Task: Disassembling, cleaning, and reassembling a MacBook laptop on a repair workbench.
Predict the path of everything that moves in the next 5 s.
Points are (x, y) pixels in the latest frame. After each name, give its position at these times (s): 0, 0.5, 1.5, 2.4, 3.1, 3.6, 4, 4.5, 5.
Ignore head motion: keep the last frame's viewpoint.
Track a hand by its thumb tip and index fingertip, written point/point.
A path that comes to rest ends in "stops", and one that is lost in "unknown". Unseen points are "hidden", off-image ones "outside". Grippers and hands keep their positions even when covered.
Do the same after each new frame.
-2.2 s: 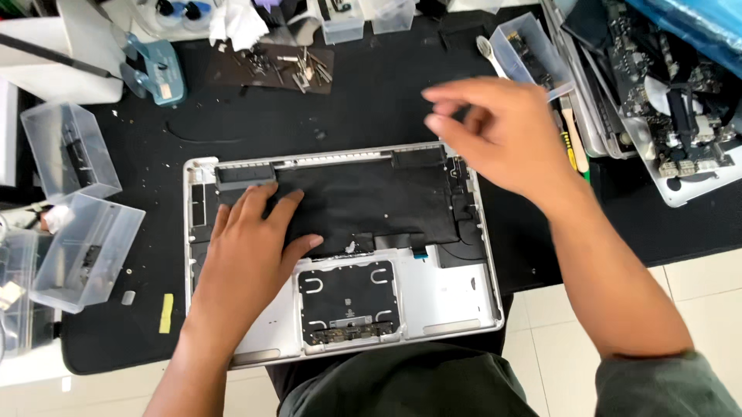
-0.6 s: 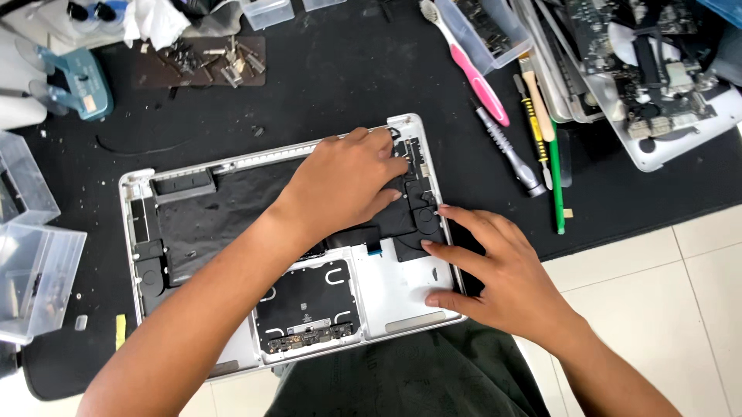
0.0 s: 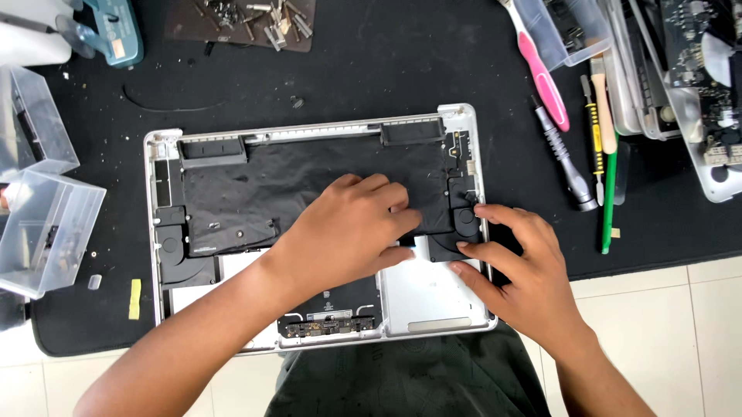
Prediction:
left hand: (405, 254)/(404, 229) (392, 214)/(385, 228) (116, 220)/(124, 201) (174, 246)/(166, 218) (196, 237)/(179, 218) (301, 185)/(305, 161) (329, 139)/(354, 135) (609, 79)/(615, 45) outside
right hand: (454, 264)/(462, 251) (456, 265)/(461, 251) (405, 229)/(400, 191) (346, 248)/(329, 232) (663, 102)/(663, 58) outside outside outside outside

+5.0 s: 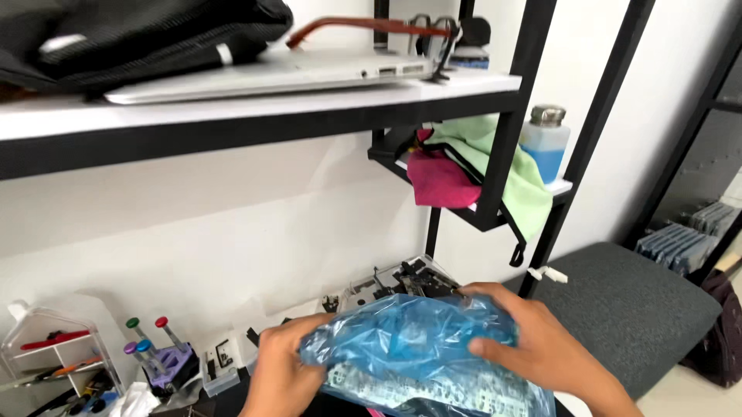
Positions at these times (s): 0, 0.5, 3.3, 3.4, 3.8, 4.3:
blue plastic bag with parts: (423, 359) (548, 259) hidden hidden hidden hidden
narrow black logic board: hidden (447, 327) (447, 327) (447, 327) (427, 304) (427, 310)
left hand: (322, 353)/(349, 324) (331, 346)/(304, 268) (370, 387)/(369, 383) (364, 404)/(363, 397) outside outside
right hand: (471, 336)/(469, 287) (663, 281)/(680, 247) (633, 261)/(651, 295) (528, 303)/(533, 316) (424, 326)/(441, 303) (427, 336)/(436, 302)

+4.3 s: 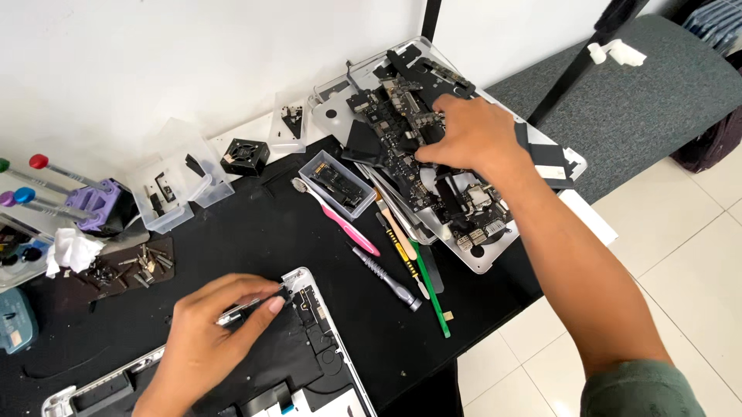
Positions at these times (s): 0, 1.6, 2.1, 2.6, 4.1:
black laptop cooling fan: hidden (258, 233) (191, 358) hidden hidden
narrow black logic board: (424, 120) hidden hidden (437, 107) (490, 124)
large logic board with heat pipe: (412, 162) (412, 162) (412, 162) (412, 162) (423, 141)
left hand: (279, 302)/(279, 295) (272, 271)/(264, 209) (213, 389)/(189, 340) (189, 349)/(177, 310) (393, 201)/(421, 193)

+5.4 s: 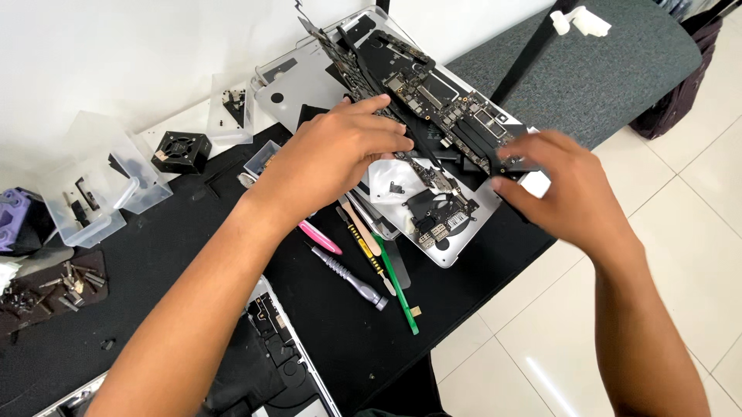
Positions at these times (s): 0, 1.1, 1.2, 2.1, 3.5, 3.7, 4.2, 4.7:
black laptop cooling fan: (427, 211) (436, 214) (438, 210) (441, 212) (442, 247) (449, 263) (362, 293) (175, 364)
large logic board with heat pipe: (388, 122) (382, 132) (379, 130) (377, 131) (378, 134) (374, 135) (364, 135) (364, 135)
left hand: (377, 151)/(406, 148) (376, 193)/(396, 182) (376, 195)/(397, 183) (375, 191)/(396, 180) (374, 207)/(393, 188) (371, 211)/(391, 194) (341, 283)/(347, 243) (167, 359)/(173, 308)
right hand: (493, 184)/(497, 159) (484, 229)/(463, 224) (487, 226)/(469, 221) (467, 221)/(477, 212) (430, 266)/(435, 219) (437, 285)/(443, 234) (355, 318)/(357, 271) (202, 355)/(189, 358)

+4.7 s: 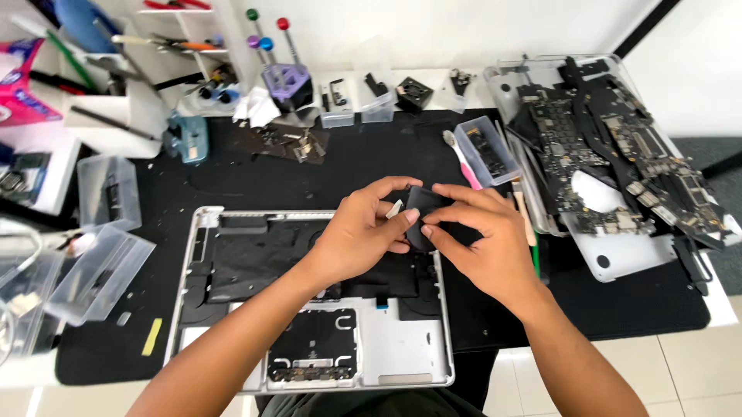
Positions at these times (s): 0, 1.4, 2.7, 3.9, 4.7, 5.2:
black laptop cooling fan: (424, 217) (399, 243) (295, 257) (249, 279) (242, 287) (251, 280)
left hand: (412, 213)/(417, 186) (382, 220)/(395, 204) (228, 257)/(228, 236) (217, 297)/(207, 261) (230, 287)/(238, 254) (244, 277)/(241, 246)
right hand: (428, 225)/(427, 220) (648, 199)/(634, 193) (532, 224)/(535, 201) (250, 309)/(237, 232) (262, 265)/(257, 258) (393, 215)/(389, 201)

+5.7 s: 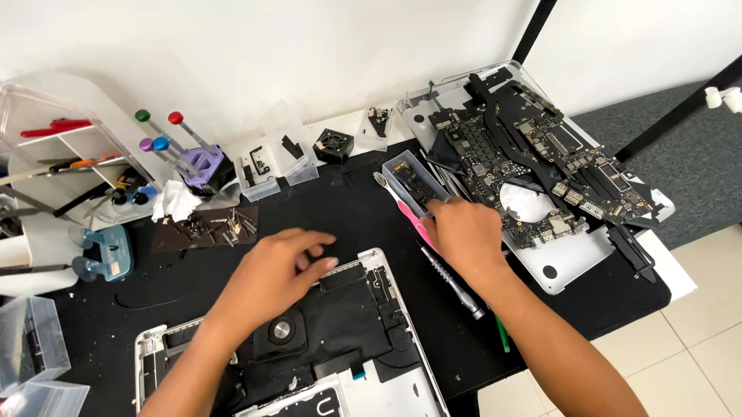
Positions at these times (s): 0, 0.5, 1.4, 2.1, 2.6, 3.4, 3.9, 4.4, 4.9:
black laptop cooling fan: hidden hidden hidden (168, 412) (168, 412) (168, 412) (168, 412) (172, 405) (191, 395)
clear plastic box holding a small circuit board: (415, 183) (402, 187) (172, 359) outside outside outside outside stops
clear plastic box with small metal parts: (41, 402) (41, 402) (41, 402) outside (152, 234) (151, 245) stops
left hand: (326, 263)/(332, 241) (367, 185)/(364, 163) outside/(89, 406) outside outside outside outside outside/(123, 409) outside/(158, 372)
right hand: (429, 222)/(432, 215) (426, 215)/(425, 208) (207, 345)/(194, 326) (43, 413)/(47, 408) (169, 253)/(178, 247) outside (104, 401)/(83, 383) (254, 364)/(235, 328) (268, 371)/(241, 318)

